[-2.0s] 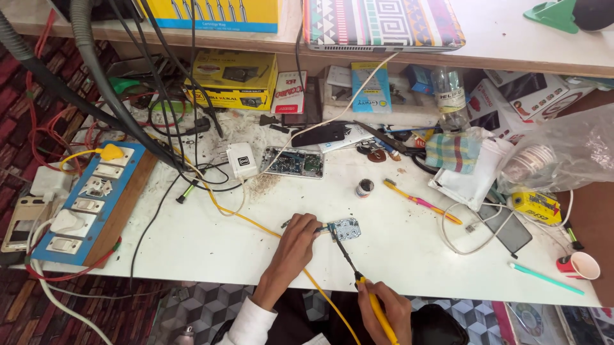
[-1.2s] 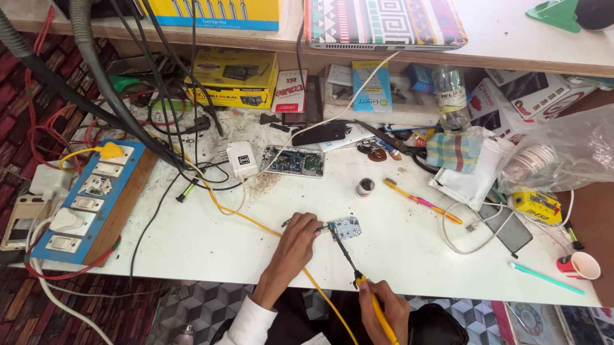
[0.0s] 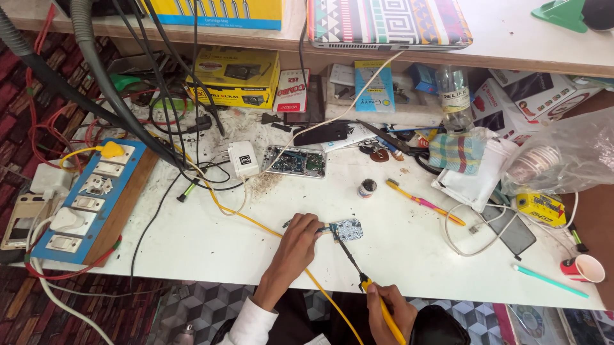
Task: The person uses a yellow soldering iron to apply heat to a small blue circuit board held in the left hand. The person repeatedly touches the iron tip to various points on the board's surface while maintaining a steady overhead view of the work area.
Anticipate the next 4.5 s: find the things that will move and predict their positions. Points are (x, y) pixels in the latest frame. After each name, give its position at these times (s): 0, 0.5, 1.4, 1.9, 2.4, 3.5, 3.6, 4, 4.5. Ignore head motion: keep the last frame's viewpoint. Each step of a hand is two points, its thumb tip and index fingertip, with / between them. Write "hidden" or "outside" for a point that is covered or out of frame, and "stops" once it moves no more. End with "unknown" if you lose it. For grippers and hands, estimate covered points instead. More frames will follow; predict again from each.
right hand: (372, 285)/(374, 295) (369, 281)/(372, 294) (369, 277)/(371, 290) (375, 287)/(377, 296) (373, 283)/(376, 295) (363, 282)/(367, 290) stops

